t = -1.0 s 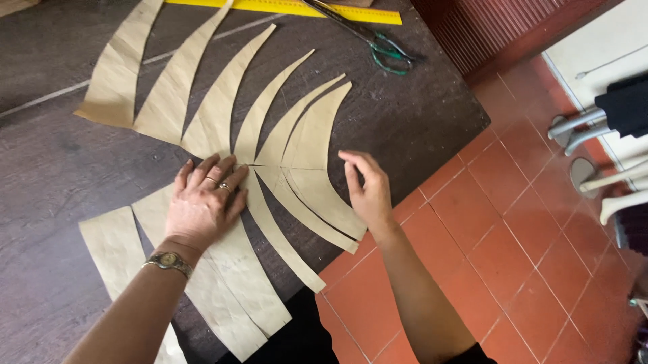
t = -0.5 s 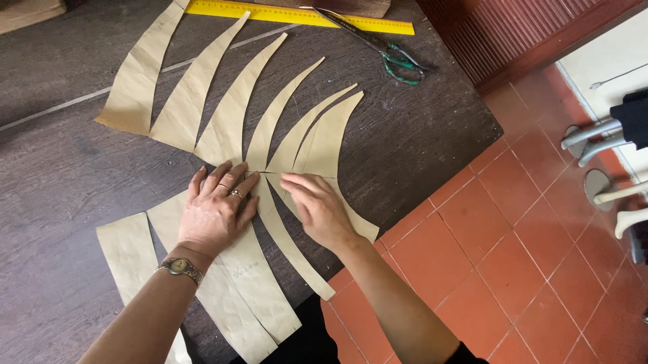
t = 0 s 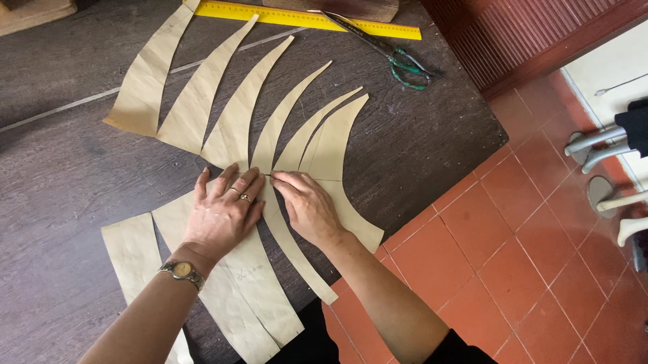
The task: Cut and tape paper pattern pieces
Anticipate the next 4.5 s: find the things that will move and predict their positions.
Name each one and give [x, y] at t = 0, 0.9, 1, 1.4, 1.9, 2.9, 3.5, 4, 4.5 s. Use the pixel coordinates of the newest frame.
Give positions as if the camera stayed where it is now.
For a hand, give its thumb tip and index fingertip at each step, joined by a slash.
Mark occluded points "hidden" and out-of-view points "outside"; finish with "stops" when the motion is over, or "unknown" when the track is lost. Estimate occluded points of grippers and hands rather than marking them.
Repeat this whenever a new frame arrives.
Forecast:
left hand: [262, 203]/[265, 178] [264, 200]/[270, 178] [264, 200]/[269, 178] [263, 203]/[268, 182] [261, 204]/[264, 181] [241, 233]/[235, 195] [248, 202]/[240, 165] stops
right hand: [288, 195]/[272, 184] [403, 178]/[395, 175] [403, 179]/[394, 177] [370, 171]/[364, 167] [270, 185]/[259, 179] [272, 190]/[260, 184] [272, 184]/[261, 178] stops

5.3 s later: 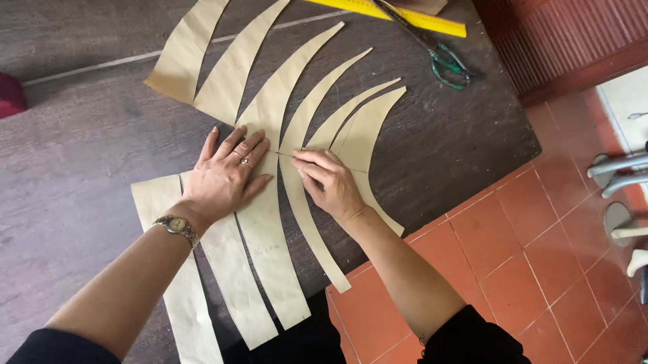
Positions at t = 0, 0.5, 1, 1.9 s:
left hand: [271, 179]/[270, 143] [270, 180]/[270, 143] [271, 182]/[274, 148] [272, 182]/[277, 153]

